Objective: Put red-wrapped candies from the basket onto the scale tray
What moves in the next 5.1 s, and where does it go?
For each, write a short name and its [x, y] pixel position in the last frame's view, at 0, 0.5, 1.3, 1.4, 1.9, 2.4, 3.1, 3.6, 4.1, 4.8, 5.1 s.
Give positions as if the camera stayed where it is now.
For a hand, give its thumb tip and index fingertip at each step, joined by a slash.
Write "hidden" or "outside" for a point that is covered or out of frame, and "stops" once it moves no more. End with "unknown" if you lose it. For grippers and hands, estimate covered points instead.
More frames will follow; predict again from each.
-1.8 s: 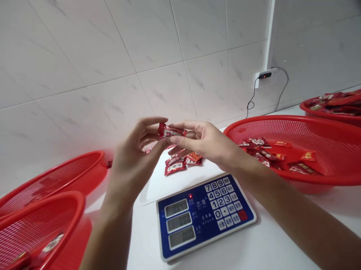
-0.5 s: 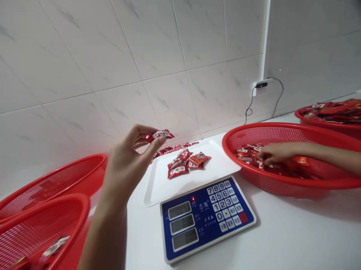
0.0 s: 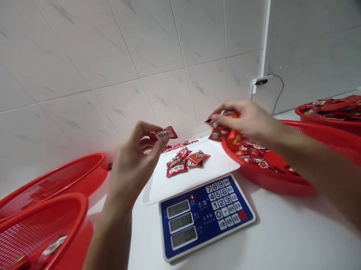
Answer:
small red candy with white label: [164, 134] [162, 147] [166, 152] [165, 152] [163, 153] [152, 159] [157, 146] [177, 156] hidden hidden hidden
handful of red and orange candies: [225, 127] [197, 149] [200, 156] [200, 155] [199, 153] [204, 147] stops
small red candy with white label: hidden hidden hidden hidden [178, 147] [170, 179] stops
left hand: [170, 138]/[165, 131] [181, 143]/[181, 140] [181, 150]/[181, 153] [180, 149]/[180, 151] [180, 148]/[177, 158] [165, 158]/[163, 164] [177, 143]/[176, 140] [187, 155]/[192, 151] [187, 145]/[183, 137] [191, 149]/[188, 142] [185, 155]/[184, 150]
right hand: [208, 116]/[209, 120] [179, 138]/[182, 137] [182, 151]/[181, 151] [182, 149]/[180, 148] [181, 145]/[181, 144] [189, 136]/[188, 137] [189, 135]/[186, 135] [190, 136]/[188, 135] [190, 131]/[187, 129] [191, 132]/[187, 130] [191, 138]/[187, 133]

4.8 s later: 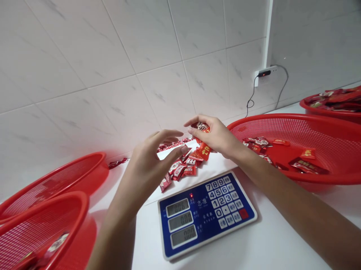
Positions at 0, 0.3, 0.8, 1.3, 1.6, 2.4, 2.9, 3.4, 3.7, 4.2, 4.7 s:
handful of red and orange candies: [202, 140] [202, 142] [200, 148] [194, 147] [195, 141] [202, 124] [199, 126] [187, 138] [191, 135] [255, 146] hidden
pile of red-wrapped candies: [180, 167] [180, 167] [180, 167] [180, 167] [180, 167] [180, 167] [180, 167] [180, 167] [180, 167] [190, 160] [189, 159]
small red candy with white label: hidden hidden [175, 165] [162, 140] [187, 149] [163, 137] [172, 140] [177, 144] [186, 141] hidden hidden
left hand: [187, 147]/[185, 139] [182, 153]/[181, 148] [180, 169]/[179, 172] [165, 142]/[163, 139] [194, 153]/[190, 157] [174, 141]/[161, 153] [182, 144]/[171, 155] [181, 148]/[173, 157] [189, 151]/[185, 155] [198, 174]/[185, 147] [199, 166]/[191, 146]
right hand: [187, 129]/[184, 127] [188, 135]/[185, 130] [189, 149]/[189, 140] [183, 143]/[184, 140] [184, 139]/[186, 137] [193, 123]/[195, 123] [190, 126]/[193, 125] [171, 151]/[179, 144] [183, 148]/[184, 140] [252, 147]/[253, 144] [198, 170]/[189, 162]

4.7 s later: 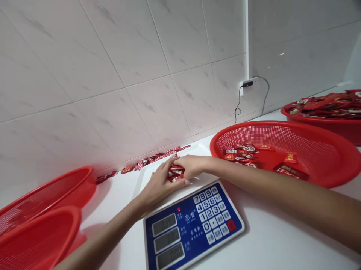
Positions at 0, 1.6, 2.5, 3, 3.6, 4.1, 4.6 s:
pile of red-wrapped candies: [176, 173] [184, 170] [95, 172] [73, 204] outside stops
handful of red and orange candies: hidden hidden [242, 160] [245, 161] [178, 150] [176, 152] [176, 155]
small red candy with white label: hidden hidden hidden hidden hidden [144, 150] [173, 177]
left hand: [187, 178]/[180, 158] [193, 178]/[191, 161] [115, 161]/[115, 158] unknown

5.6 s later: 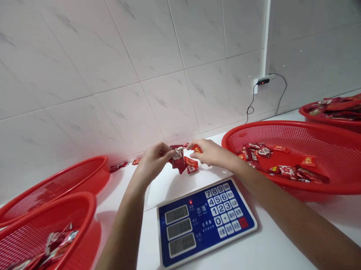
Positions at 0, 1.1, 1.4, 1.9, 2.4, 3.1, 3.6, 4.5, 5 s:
handful of red and orange candies: [196, 149] [201, 142] [196, 149] [198, 146] hidden hidden hidden hidden hidden
small orange-red candy: [191, 161] [203, 164] stops
small dark red candy: [177, 154] [176, 148] [179, 151] [188, 157] stops
small red candy with gold print: hidden hidden hidden [169, 145] [185, 164] stops
dark red candy packet with cream label: hidden hidden hidden hidden [190, 139] [181, 139] [177, 137] [182, 139] [187, 143]
left hand: [178, 150]/[171, 155] [174, 144]/[169, 147] [194, 148]/[187, 141] [173, 143]/[168, 140] [177, 142]/[176, 142] [179, 136]/[178, 148] [177, 132]/[173, 155] [184, 147]/[179, 146] [191, 150]/[183, 151]
right hand: [191, 155]/[185, 149] [193, 142]/[193, 146] [182, 136]/[176, 148] [190, 142]/[186, 133] [186, 143]/[185, 145] [181, 138]/[182, 147] [180, 139]/[183, 148] [193, 133]/[184, 135] [185, 147]/[183, 148]

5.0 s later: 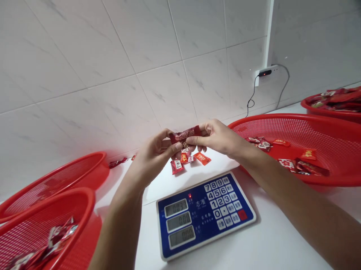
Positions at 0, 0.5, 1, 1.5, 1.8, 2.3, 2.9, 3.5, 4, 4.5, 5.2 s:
dark red candy packet with cream label: [185, 137] [184, 141] [185, 142] [186, 137] [187, 138] [190, 140] [189, 140] [188, 137] [186, 149] [184, 143] [184, 141]
left hand: [189, 144]/[181, 145] [186, 148]/[186, 146] [184, 145]/[184, 149] [191, 140]/[192, 142] [190, 140]/[191, 145] [186, 138]/[181, 150] [184, 136]/[175, 153] [178, 136]/[180, 138] [182, 145]/[183, 159] [183, 140]/[177, 156] [183, 138]/[175, 157]
right hand: [183, 142]/[180, 143] [185, 146]/[181, 145] [181, 138]/[182, 140] [179, 136]/[184, 136] [179, 135]/[183, 136] [182, 134]/[184, 140] [181, 134]/[184, 138] [185, 124]/[184, 136] [184, 150]/[184, 151] [180, 129]/[184, 149] [178, 148]/[182, 150]

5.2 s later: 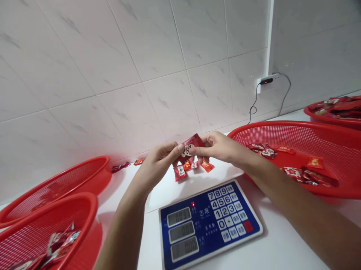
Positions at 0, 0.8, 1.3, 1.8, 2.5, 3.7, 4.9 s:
dark red candy packet with cream label: [190, 148] [170, 146] [166, 169] [164, 172] [164, 172] hidden hidden
large bright red candy packet: hidden hidden hidden hidden [178, 153] [191, 175] [191, 175]
red-wrapped candy: hidden hidden hidden hidden [197, 146] [206, 132] [206, 133]
left hand: [188, 144]/[181, 163] [165, 144]/[160, 159] [165, 165]/[155, 178] [167, 157]/[161, 169] [180, 154]/[176, 162] [190, 161]/[185, 162] [191, 156]/[187, 161]
right hand: [184, 154]/[186, 156] [201, 132]/[198, 133] [265, 175]/[245, 154] unknown

